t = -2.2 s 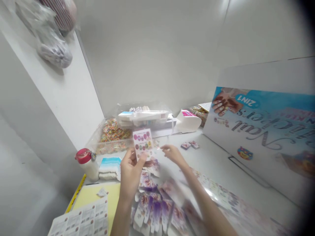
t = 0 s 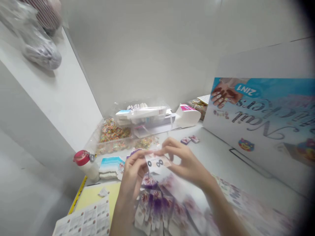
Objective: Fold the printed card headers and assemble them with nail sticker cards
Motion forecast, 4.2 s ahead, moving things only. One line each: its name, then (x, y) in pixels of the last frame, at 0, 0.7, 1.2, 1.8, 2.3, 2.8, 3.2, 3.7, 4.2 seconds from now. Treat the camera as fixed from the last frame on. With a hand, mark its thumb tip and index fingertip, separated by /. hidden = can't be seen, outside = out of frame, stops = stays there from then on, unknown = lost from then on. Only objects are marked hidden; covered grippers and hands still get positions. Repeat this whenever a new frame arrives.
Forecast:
nail sticker strip: (157, 163) (153, 153) (162, 150) (161, 150) (158, 149) (159, 154) hidden hidden hidden
small purple printed card box: hidden hidden hidden (144, 173) (140, 153) (154, 162) (156, 162) (156, 160) (158, 165)
left hand: (150, 159)/(151, 153) (152, 153)/(146, 143) (154, 180)/(151, 161) (146, 163)/(146, 168) (140, 155)/(134, 148) (162, 167)/(161, 157) (163, 161)/(161, 157) (165, 162)/(162, 154) (163, 165)/(162, 159)
right hand: (165, 159)/(155, 157) (159, 148)/(161, 140) (164, 147)/(163, 149) (163, 145)/(163, 146) (161, 146)/(160, 145) (162, 151)/(160, 150) (163, 158)/(157, 155) (164, 153)/(163, 164) (162, 157)/(162, 157)

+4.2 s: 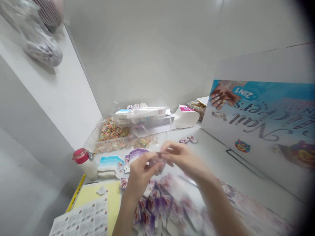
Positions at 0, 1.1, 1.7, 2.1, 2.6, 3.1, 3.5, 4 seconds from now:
small purple printed card box: (157, 163) (159, 160) (188, 146) stops
nail sticker strip: hidden hidden (216, 188) (215, 169) (182, 156) (164, 165) (159, 192) (150, 155)
left hand: (162, 163)/(161, 158) (157, 157)/(151, 144) (151, 154)/(148, 144) (157, 156)/(157, 150) (176, 164)/(180, 166) (156, 158)/(152, 148) (144, 154)/(148, 148) (149, 154)/(147, 151)
right hand: (161, 156)/(162, 155) (166, 154)/(160, 153) (190, 161)/(193, 162) (197, 143)/(200, 149) (207, 130)/(218, 116) (165, 155)/(166, 156) (168, 160)/(150, 155) (160, 155)/(150, 154)

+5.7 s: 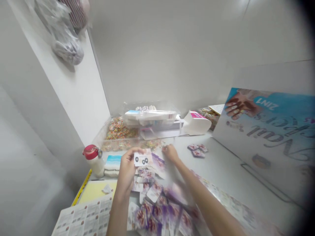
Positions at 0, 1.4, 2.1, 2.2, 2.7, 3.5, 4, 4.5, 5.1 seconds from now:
nail sticker strip: (143, 159) (164, 159) (183, 153) (184, 153) (180, 157) (182, 159) (174, 158) hidden hidden
small purple printed card box: hidden hidden (174, 191) (174, 191) (166, 166) (171, 168) (169, 165) (170, 166) (171, 167)
left hand: (146, 157)/(142, 154) (164, 156)/(155, 144) (175, 203)/(181, 194) (175, 199)/(180, 195) (177, 168)/(173, 154) (177, 165)/(177, 164) (176, 164)/(174, 163) (179, 168)/(179, 164) (179, 170)/(179, 164)
right hand: (163, 148)/(164, 146) (169, 156)/(167, 154) (188, 149)/(186, 150) (189, 149)/(187, 150) (186, 152)/(180, 149) (190, 153)/(184, 147) (181, 162)/(178, 166) (178, 164)/(177, 160) (182, 165)/(181, 166)

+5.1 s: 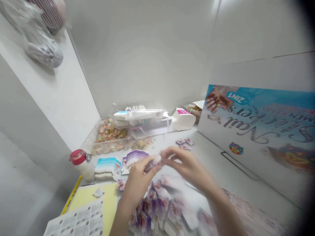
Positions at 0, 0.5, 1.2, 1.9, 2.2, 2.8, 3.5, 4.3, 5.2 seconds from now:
nail sticker strip: hidden hidden hidden hidden hidden hidden (199, 165) (162, 169) (152, 140)
left hand: (161, 165)/(162, 159) (158, 165)/(159, 161) (160, 165)/(161, 161) (155, 161)/(149, 149) (151, 158)/(150, 157) (151, 159)/(142, 143) (164, 165)/(159, 153) (155, 161)/(152, 157) (150, 157)/(150, 152)
right hand: (164, 160)/(163, 161) (160, 161)/(156, 162) (159, 159)/(154, 149) (156, 158)/(160, 161) (157, 162)/(152, 163) unknown

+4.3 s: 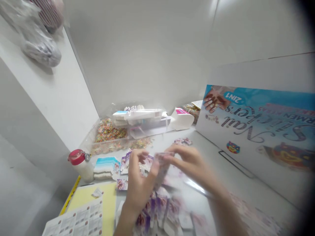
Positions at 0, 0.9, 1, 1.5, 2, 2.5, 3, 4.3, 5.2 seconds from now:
nail sticker strip: (160, 168) (151, 139) (148, 186) (145, 143) (146, 167) (142, 148) (145, 160) (166, 148) (159, 153)
small purple printed card box: hidden hidden hidden hidden hidden hidden hidden (162, 182) (151, 161)
left hand: (154, 161)/(150, 156) (149, 156)/(149, 151) (146, 156)/(146, 154) (149, 155)/(150, 153) (146, 162)/(148, 160) (145, 154)/(148, 154) (145, 154)/(140, 147) (165, 175)/(163, 159) (160, 166)/(158, 156)
right hand: (162, 157)/(162, 159) (156, 157)/(151, 154) (159, 157)/(148, 158) (163, 149)/(155, 146) (165, 160)/(161, 159) (158, 149)/(157, 146) (156, 155)/(150, 157) (167, 145)/(168, 148) (161, 151)/(161, 149)

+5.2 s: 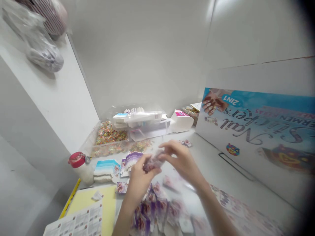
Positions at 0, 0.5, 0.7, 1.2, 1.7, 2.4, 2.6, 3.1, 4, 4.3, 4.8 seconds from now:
small purple printed card box: (151, 164) (148, 162) (148, 163) (150, 165) (153, 169) (152, 168) (151, 169) (186, 153) (180, 154) hidden hidden
nail sticker strip: hidden hidden hidden hidden hidden hidden hidden (224, 200) (201, 171) (179, 162) (157, 156)
left hand: (160, 169)/(157, 158) (157, 163)/(154, 160) (156, 165)/(155, 161) (156, 167)/(155, 162) (157, 169)/(155, 162) (155, 167)/(150, 158) (154, 163)/(152, 159) (148, 160)/(141, 147) (172, 174)/(168, 160) (178, 172)/(185, 174) (150, 159)/(148, 152)
right hand: (161, 153)/(160, 151) (157, 158)/(153, 157) (157, 160)/(154, 157) (156, 160)/(155, 162) (155, 161)/(154, 156) (155, 162)/(158, 169) (155, 162)/(153, 165) (190, 153)/(191, 151) (195, 146)/(196, 149) (181, 144)/(181, 138) (162, 165)/(158, 152)

